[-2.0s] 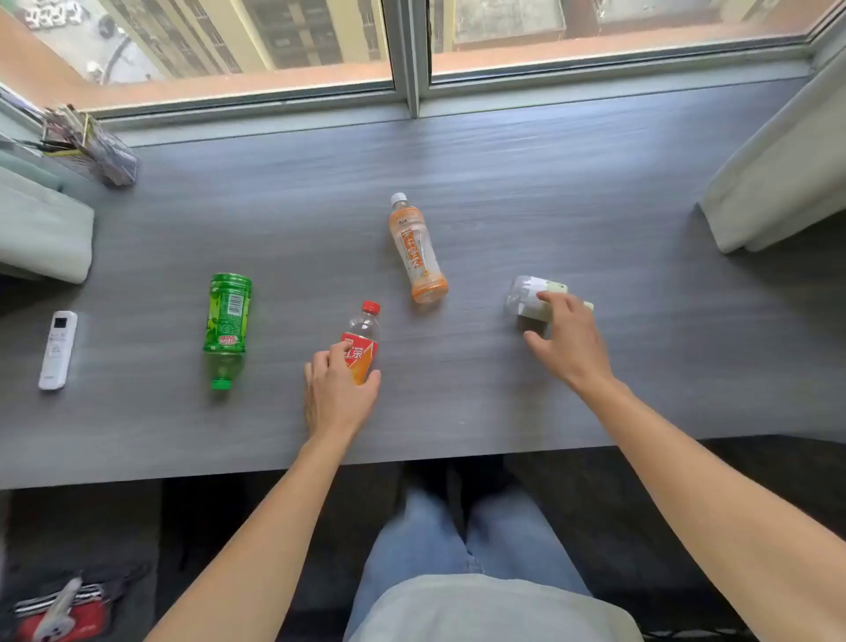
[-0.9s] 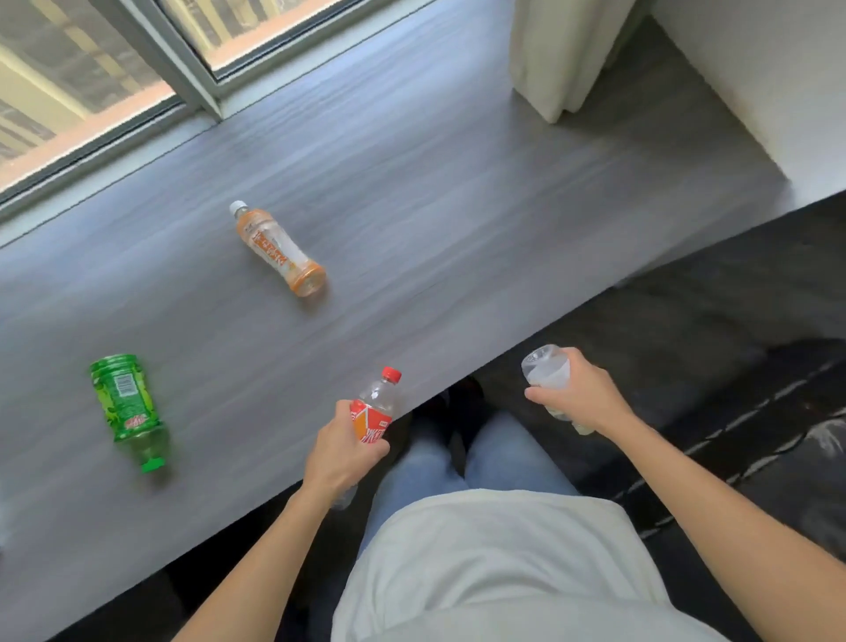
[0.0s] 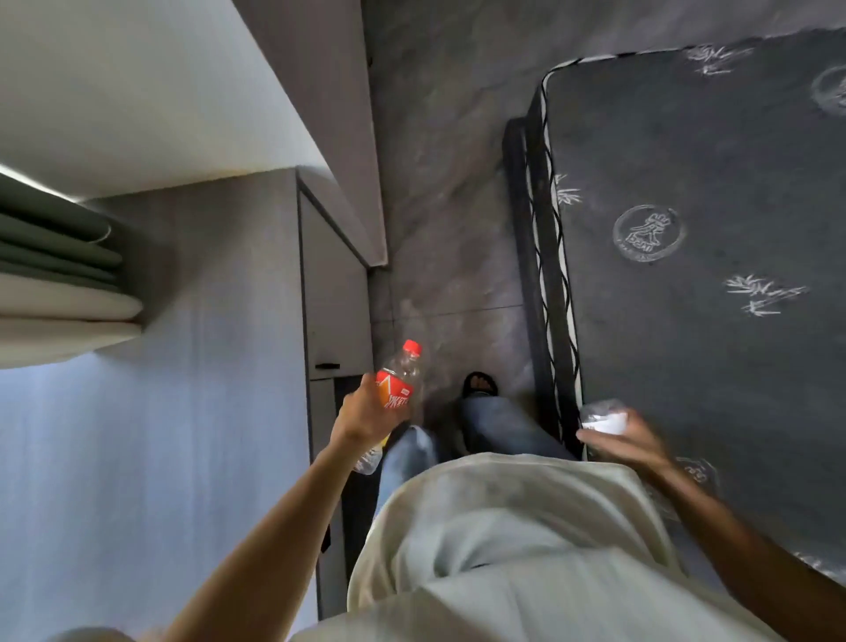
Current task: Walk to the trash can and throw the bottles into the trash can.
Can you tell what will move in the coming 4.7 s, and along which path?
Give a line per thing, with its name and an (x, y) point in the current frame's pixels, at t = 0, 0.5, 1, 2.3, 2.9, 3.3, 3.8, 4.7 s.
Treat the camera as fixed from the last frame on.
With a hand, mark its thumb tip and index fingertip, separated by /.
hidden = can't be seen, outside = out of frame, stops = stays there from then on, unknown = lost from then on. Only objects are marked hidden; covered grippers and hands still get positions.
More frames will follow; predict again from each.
red-capped bottle with red and orange label: (389, 401) (370, 321) (407, 134) outside outside outside outside outside
clear bottle with pale label: (612, 432) (571, 239) (601, 173) outside outside outside outside outside
left hand: (414, 406)/(382, 386) (394, 320)/(362, 310) (427, 135)/(405, 131) outside outside outside outside outside
right hand: (581, 440)/(593, 433) (542, 239)/(550, 228) (575, 178)/(586, 178) outside outside outside outside outside

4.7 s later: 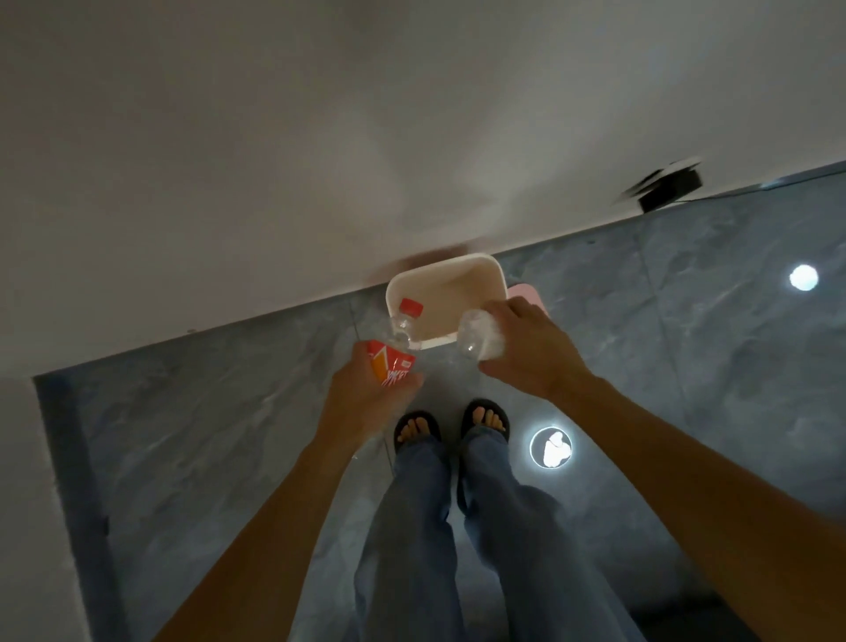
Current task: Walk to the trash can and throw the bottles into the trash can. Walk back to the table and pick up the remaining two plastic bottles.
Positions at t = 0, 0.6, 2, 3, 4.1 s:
red-capped bottle with red and orange label: (386, 368) (421, 296) (443, 298) stops
clear bottle with pale label: (496, 339) hidden (451, 321) (451, 321) hidden
left hand: (423, 372)/(387, 349) (441, 308)/(423, 274) (435, 323)/(437, 314) outside outside
right hand: (478, 364)/(483, 313) (444, 319)/(443, 296) (477, 358)/(470, 344) outside outside

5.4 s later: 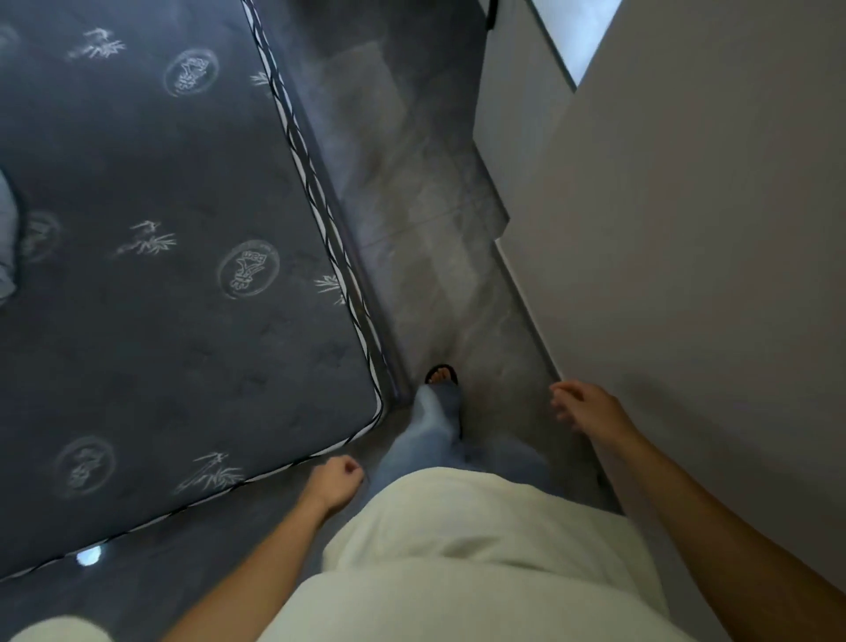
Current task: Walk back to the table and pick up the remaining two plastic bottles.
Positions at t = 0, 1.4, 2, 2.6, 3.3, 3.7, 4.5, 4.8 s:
left hand: (356, 474)/(361, 484) (286, 125)/(293, 132) outside outside outside outside outside outside
right hand: (559, 395)/(550, 394) (443, 37)/(438, 49) outside outside outside outside outside outside

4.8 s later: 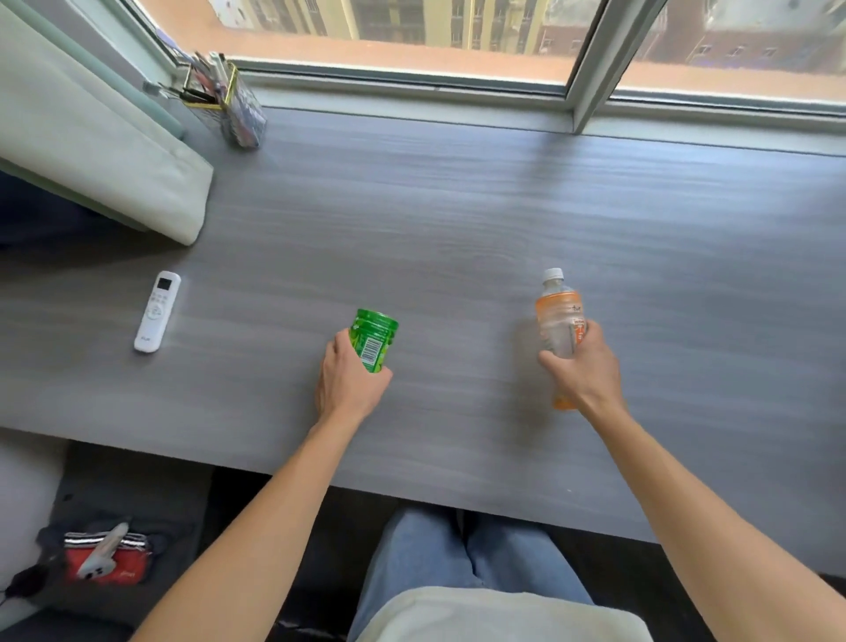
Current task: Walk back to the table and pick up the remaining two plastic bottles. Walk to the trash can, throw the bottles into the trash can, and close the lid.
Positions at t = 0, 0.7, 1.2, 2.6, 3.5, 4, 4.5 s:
green plastic bottle: (364, 361) (408, 474) (609, 601) outside outside outside outside
white-capped bottle with orange label: (563, 336) (603, 602) outside outside outside outside outside
left hand: (385, 369)/(353, 337) (420, 494)/(420, 448) (608, 631)/(623, 581) outside outside outside outside
right hand: (547, 354)/(570, 334) (578, 590)/(617, 591) outside outside outside unknown

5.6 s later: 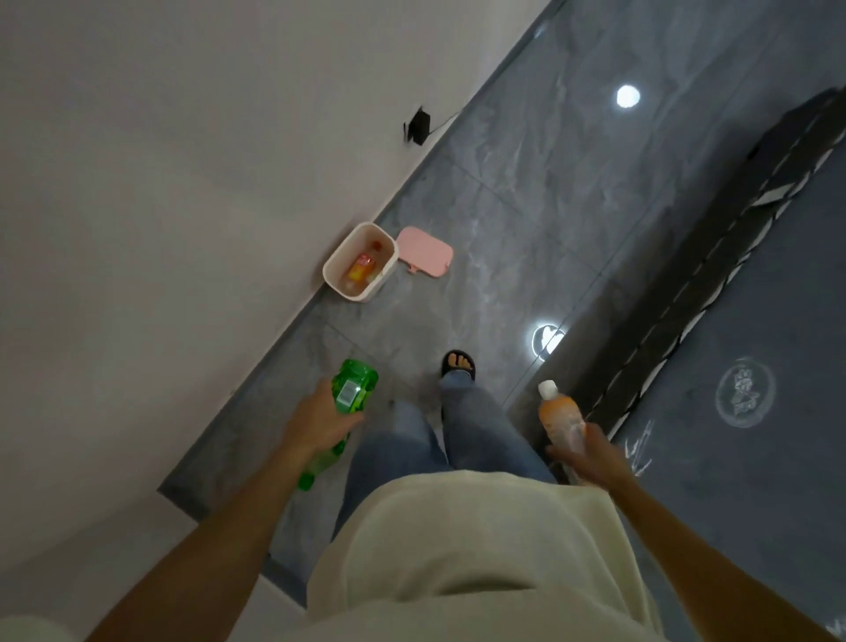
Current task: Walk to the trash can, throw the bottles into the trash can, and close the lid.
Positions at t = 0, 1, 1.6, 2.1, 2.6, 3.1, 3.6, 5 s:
green plastic bottle: (338, 417) (327, 339) (334, 264) (353, 250) (357, 255) stops
white-capped bottle with orange label: (567, 436) (438, 253) (362, 253) (369, 254) (376, 255) stops
left hand: (365, 417)/(336, 385) (343, 324)/(321, 320) (346, 253)/(328, 251) (367, 250)/(345, 234) (371, 257)/(351, 241) (372, 265)/(354, 247) (376, 264)/(368, 253) (420, 259)/(425, 251)
right hand: (546, 451)/(579, 432) (427, 272)/(445, 246) (365, 262)/(350, 245) unknown

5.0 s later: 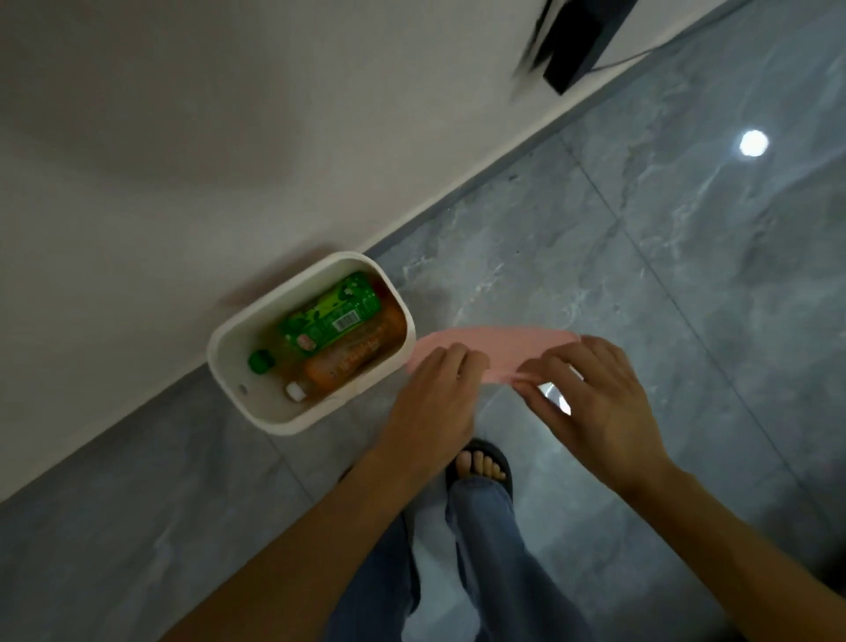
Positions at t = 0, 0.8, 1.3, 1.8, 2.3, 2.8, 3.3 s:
pink trash can lid: (500, 353) (242, 362) (285, 357) (297, 346) (294, 340) (299, 345) (300, 343)
left hand: (461, 393)/(479, 376) (244, 434)/(198, 409) (217, 425)/(216, 408) (247, 416)/(238, 397) (262, 412)/(245, 393) (260, 418)/(243, 402) (276, 417)/(255, 399)
right hand: (522, 380)/(530, 368) (356, 357)/(353, 344) (369, 320)/(379, 293) (383, 320)/(385, 284) (374, 338)/(382, 285) (365, 350)/(382, 295) (365, 366)/(381, 301)

